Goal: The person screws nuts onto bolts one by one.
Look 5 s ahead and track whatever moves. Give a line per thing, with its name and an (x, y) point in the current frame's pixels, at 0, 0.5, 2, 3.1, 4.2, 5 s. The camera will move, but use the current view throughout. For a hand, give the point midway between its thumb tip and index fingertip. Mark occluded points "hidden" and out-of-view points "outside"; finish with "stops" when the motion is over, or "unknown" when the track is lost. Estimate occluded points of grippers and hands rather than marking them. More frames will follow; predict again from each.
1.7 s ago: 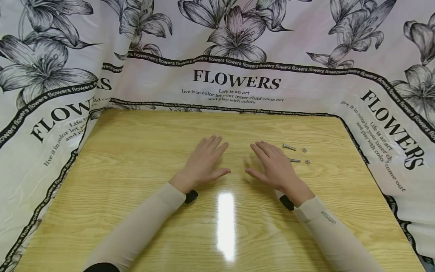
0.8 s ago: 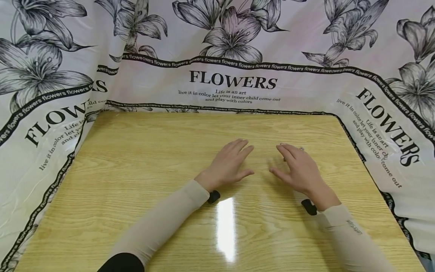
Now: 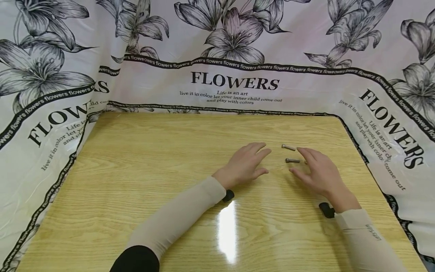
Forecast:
left hand: (272, 160) (279, 161) (290, 161) (293, 162) (290, 164) (289, 164)
right hand: (296, 158) (302, 158) (306, 159) (306, 163) stops

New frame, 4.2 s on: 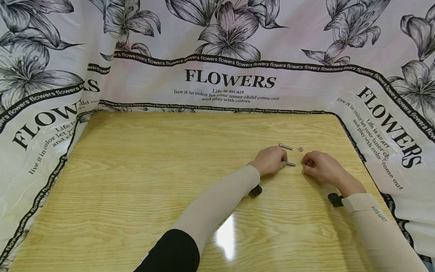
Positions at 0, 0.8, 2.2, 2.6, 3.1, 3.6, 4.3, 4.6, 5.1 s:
silver bolt: (289, 163) (287, 164) (265, 164) (259, 163) (250, 162) (242, 161) (230, 152) (225, 150) (222, 149)
small silver hex nut: (303, 164) (301, 164) (287, 161) (280, 160) (271, 159) (261, 158) (246, 153) (241, 151) (233, 149)
left hand: (287, 164) (286, 164) (265, 163) (259, 163) (249, 162) (242, 161) (229, 151) (225, 150) (221, 148)
right hand: (304, 165) (303, 164) (289, 161) (283, 160) (274, 158) (264, 157) (249, 153) (244, 151) (237, 149)

